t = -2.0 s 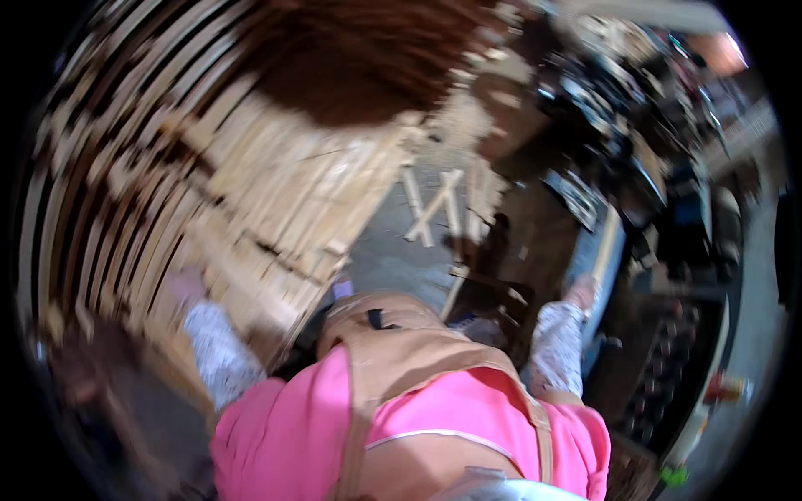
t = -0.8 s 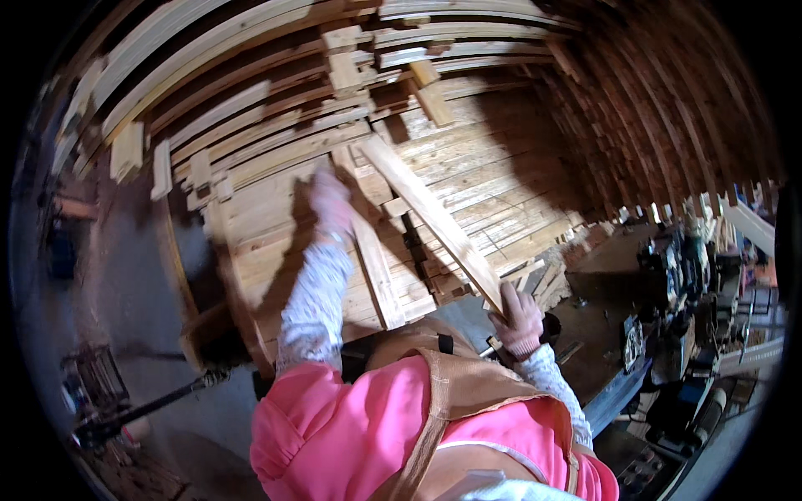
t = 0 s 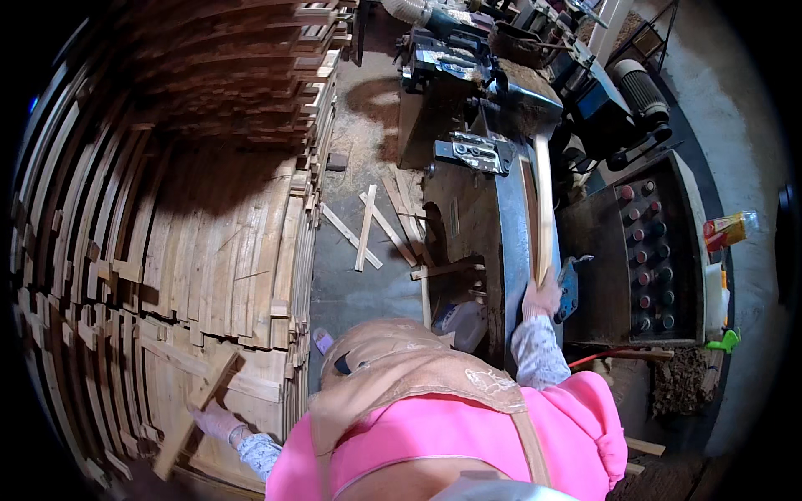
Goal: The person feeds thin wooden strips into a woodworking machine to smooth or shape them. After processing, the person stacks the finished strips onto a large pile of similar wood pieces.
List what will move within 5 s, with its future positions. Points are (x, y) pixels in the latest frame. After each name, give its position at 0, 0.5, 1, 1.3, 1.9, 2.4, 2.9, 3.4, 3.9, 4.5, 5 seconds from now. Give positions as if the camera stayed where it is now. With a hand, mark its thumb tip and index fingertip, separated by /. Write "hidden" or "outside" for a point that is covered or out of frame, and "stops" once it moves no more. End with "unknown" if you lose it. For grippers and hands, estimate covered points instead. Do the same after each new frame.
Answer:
pale wooden strip: (544, 207) (529, 197) (530, 191) (532, 189) hidden hidden hidden hidden hidden hidden hidden
pale wooden strip: (198, 413) (244, 236) (253, 237) (283, 190) (541, 245) (541, 150) (532, 213) (526, 187) hidden hidden hidden
pale wooden strip: (207, 369) (207, 369) (207, 369) (207, 369) (207, 369) (207, 369) (184, 373) (210, 332) (528, 216) (557, 148) (534, 221)
pale wooden strip: hidden hidden hidden hidden hidden (219, 474) (219, 474) (219, 474) (219, 474) (219, 474) (199, 468)
left hand: (206, 404)/(186, 399) (255, 236)/(245, 241) (269, 239)/(257, 244) (319, 204)/(297, 210) (391, 266)/(378, 256) (229, 305)/(204, 311) (236, 384)/(216, 392) (268, 355)/(228, 352) (456, 272)/(440, 242) (248, 313)/(224, 312) (245, 468)/(241, 479)
right hand: (533, 282)/(555, 266) (521, 264)/(537, 252) (527, 249)/(534, 238) (493, 215)/(497, 203) (526, 324)/(544, 309) (532, 222)/(545, 210) (536, 281)/(546, 270) (478, 208)/(481, 195) (507, 327)/(529, 306) (536, 216)/(549, 206) (534, 302)/(544, 290)

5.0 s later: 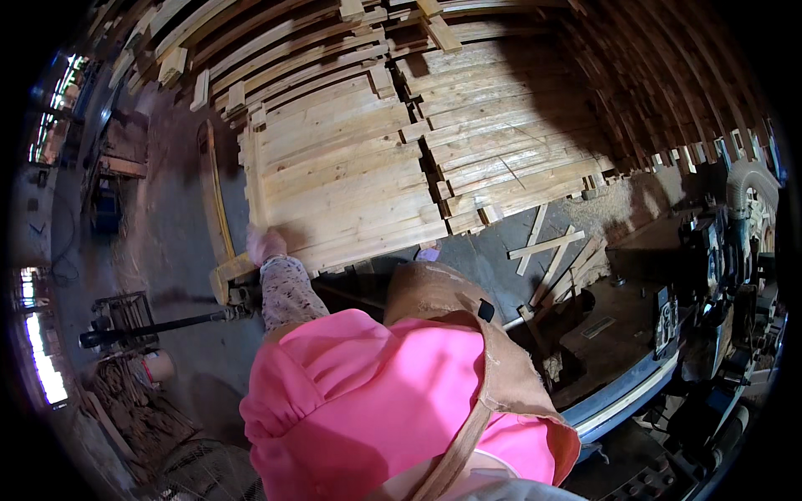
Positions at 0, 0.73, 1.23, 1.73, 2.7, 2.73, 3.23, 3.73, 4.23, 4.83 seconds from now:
pale wooden strip: (627, 398) (659, 382) (683, 378) hidden hidden hidden hidden hidden hidden hidden
pale wooden strip: (254, 185) (585, 199) (633, 397) (673, 389) (657, 389) (658, 387) (680, 372) hidden hidden hidden
pale wooden strip: hidden hidden hidden hidden (622, 219) (635, 221) (672, 328) (669, 385) (601, 408) (656, 371)
left hand: (273, 229)/(256, 228) (475, 228)/(465, 193) (588, 374)/(592, 360) (570, 289)/(568, 270) (576, 225)/(589, 202) (597, 226)/(611, 209) (656, 337)/(667, 322) (595, 274)/(591, 256) (522, 165)/(539, 141) (650, 249)/(665, 223)
right hand: (555, 431)/(566, 434) (632, 366)/(638, 365) (537, 418)/(558, 427) (619, 397)/(631, 407) (613, 403)/(622, 402) (618, 397)/(626, 396) (594, 379)/(617, 386) (613, 401)/(621, 415) (545, 430)/(559, 439) (627, 380)/(633, 384)

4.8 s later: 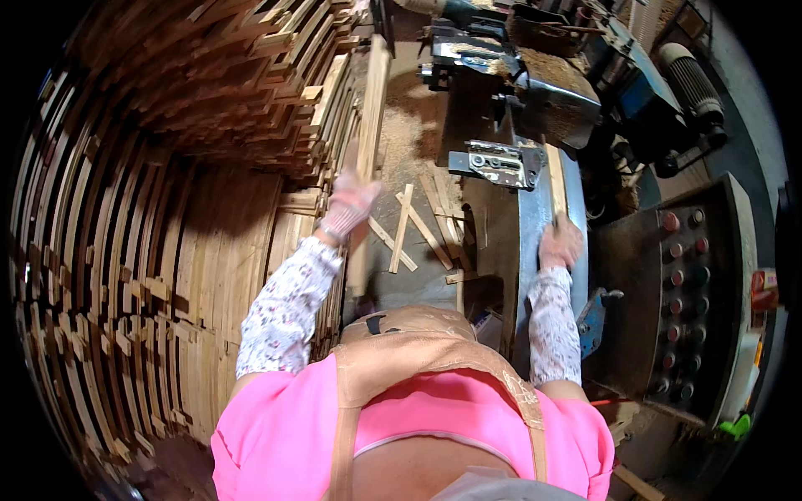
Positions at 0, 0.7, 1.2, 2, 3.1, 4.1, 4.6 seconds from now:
pale wooden strip: (367, 157) (578, 245) (574, 179) (557, 181) hidden hidden hidden
pale wooden strip: hidden hidden hidden (372, 159) (576, 162) (564, 196) (564, 196)
pale wooden strip: hidden hidden hidden hidden hidden (426, 139) (564, 282)
left hand: (374, 187)/(360, 151) (425, 235)/(416, 225) (306, 221)/(296, 208) (379, 184)/(376, 147) (339, 213)/(321, 199) (409, 192)/(409, 188) (433, 253)/(424, 233)
right hand: (546, 228)/(556, 219) (546, 328)/(567, 317) (555, 275)/(574, 263) (547, 223)/(557, 215) (559, 247)/(579, 236) (511, 225)/(525, 206) (532, 365)/(554, 352)

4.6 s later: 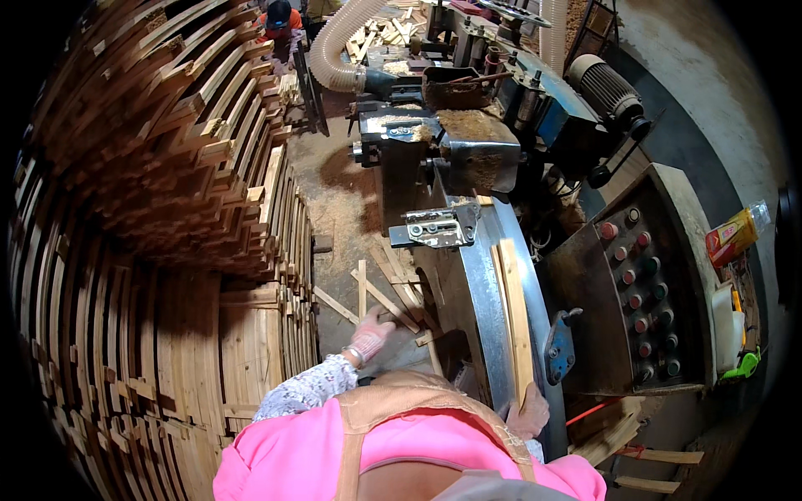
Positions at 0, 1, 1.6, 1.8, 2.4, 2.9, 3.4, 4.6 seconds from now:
pale wooden strip: (518, 321) (505, 287) (498, 235) (498, 235) hidden hidden hidden hidden
pale wooden strip: hidden hidden (395, 213) (469, 249) (507, 195) (524, 320) (493, 230) hidden
pale wooden strip: hidden hidden hidden hidden hidden hidden (292, 282) (503, 230)
left hand: (394, 323)/(382, 306) (238, 383)/(222, 360) (409, 241)/(405, 231) (459, 278)/(446, 256) (298, 303)/(284, 290) (214, 375)/(198, 353) (286, 337)/(273, 307) (289, 302)/(279, 284)
right hand: (514, 399)/(532, 382) (519, 377)/(533, 364) (437, 297)/(450, 267) (478, 351)/(497, 326) (507, 274)/(524, 258) (527, 401)/(541, 389) (498, 274)/(501, 269) (511, 295)/(526, 277)

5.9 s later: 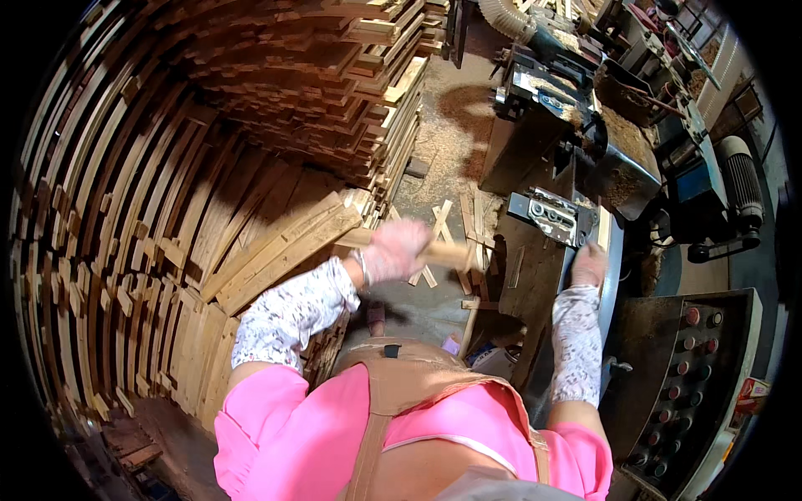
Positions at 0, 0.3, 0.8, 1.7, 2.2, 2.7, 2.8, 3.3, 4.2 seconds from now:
pale wooden strip: (407, 247) (505, 172) (601, 296) (586, 296) (593, 245) hidden hidden hidden hidden
pale wooden strip: (291, 262) (291, 262) (291, 262) (312, 287) (386, 201) (586, 300) (589, 281) (591, 236) hidden
pale wooden strip: hidden hidden (300, 283) (300, 283) (300, 283) (307, 278) (302, 278) (452, 194) (590, 243)
pale wooden strip: (278, 253) (278, 253) (278, 253) (278, 253) (278, 253) (278, 253) (278, 253) (278, 253) (441, 194)
left hand: (418, 253)/(410, 246) (499, 110)/(499, 114) (504, 275)/(497, 265) (298, 299)/(297, 275) (399, 231)/(390, 217) (306, 285)/(305, 263) (298, 288)/(297, 269) (448, 201)/(443, 186) (437, 191)/(436, 178)
right hand: (575, 239)/(576, 232) (483, 295)/(507, 258) (557, 367)/(580, 362) (559, 369)/(580, 362) (505, 258)/(510, 244) (565, 361)/(582, 347) (572, 343)/(583, 331) (460, 253)/(463, 240) (484, 238)/(485, 226)

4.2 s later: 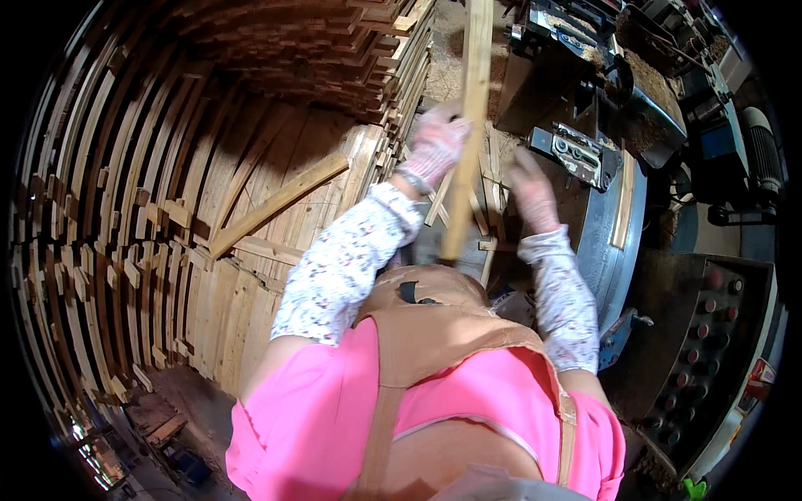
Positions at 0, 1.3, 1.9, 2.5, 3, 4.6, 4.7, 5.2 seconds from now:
pale wooden strip: (472, 125) (636, 175) hidden hidden hidden hidden hidden hidden
pale wooden strip: (278, 202) (609, 219) (658, 183) (618, 239) (627, 205) hidden hidden hidden
pale wooden strip: (263, 249) (263, 249) (263, 249) (335, 210) (494, 91) (625, 214) (625, 213) (629, 183)
pale wooden strip: hidden hidden hidden hidden hidden (335, 181) (335, 181) (403, 173)
left hand: (466, 124)/(465, 111) (590, 223)/(583, 211) (366, 209)/(369, 189) (333, 221)/(325, 205) (478, 75)/(473, 69) (357, 191)/(313, 179) (360, 191)/(314, 180) (386, 184)/(373, 185)
right hand: (514, 179)/(515, 166) (548, 320)/(580, 307) (611, 248)/(635, 244) (583, 320)/(600, 313) (556, 221)/(575, 195) (600, 273)/(613, 265) (601, 267)/(614, 258) (454, 254)/(457, 223)

